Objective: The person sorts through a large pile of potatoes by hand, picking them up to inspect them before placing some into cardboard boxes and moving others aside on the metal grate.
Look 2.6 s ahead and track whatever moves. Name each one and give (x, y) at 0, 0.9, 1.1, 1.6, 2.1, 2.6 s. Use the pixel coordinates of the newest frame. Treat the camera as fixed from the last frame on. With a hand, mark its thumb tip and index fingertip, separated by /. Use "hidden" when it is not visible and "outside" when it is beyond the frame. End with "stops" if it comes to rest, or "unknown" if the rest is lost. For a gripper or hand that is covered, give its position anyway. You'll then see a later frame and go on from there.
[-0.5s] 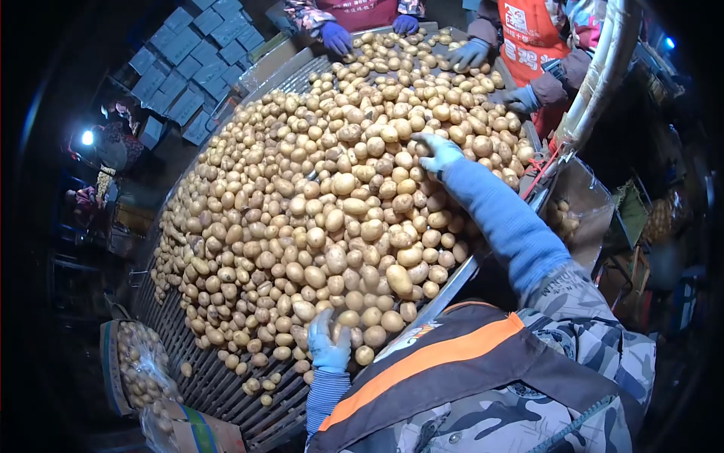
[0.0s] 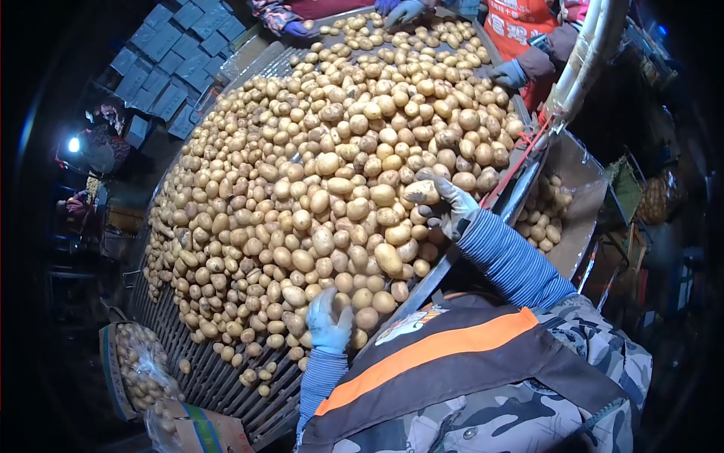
large oblong yellow potato: (388, 259) (388, 259) (388, 259) (388, 259) (388, 258) (406, 229)
small round brown potato: (399, 291) (382, 303) (398, 291) (395, 292) hidden hidden
left hand: (348, 309)/(332, 289) (311, 297)/(283, 284) (283, 346)/(257, 340) (283, 355)/(293, 338) (272, 288)/(294, 273) (304, 162)/(314, 157)
right hand: (435, 176)/(418, 176) (395, 305)/(384, 293) (406, 291)/(395, 283) (398, 289)/(381, 277) (400, 277)/(384, 242) (402, 252)/(403, 203)

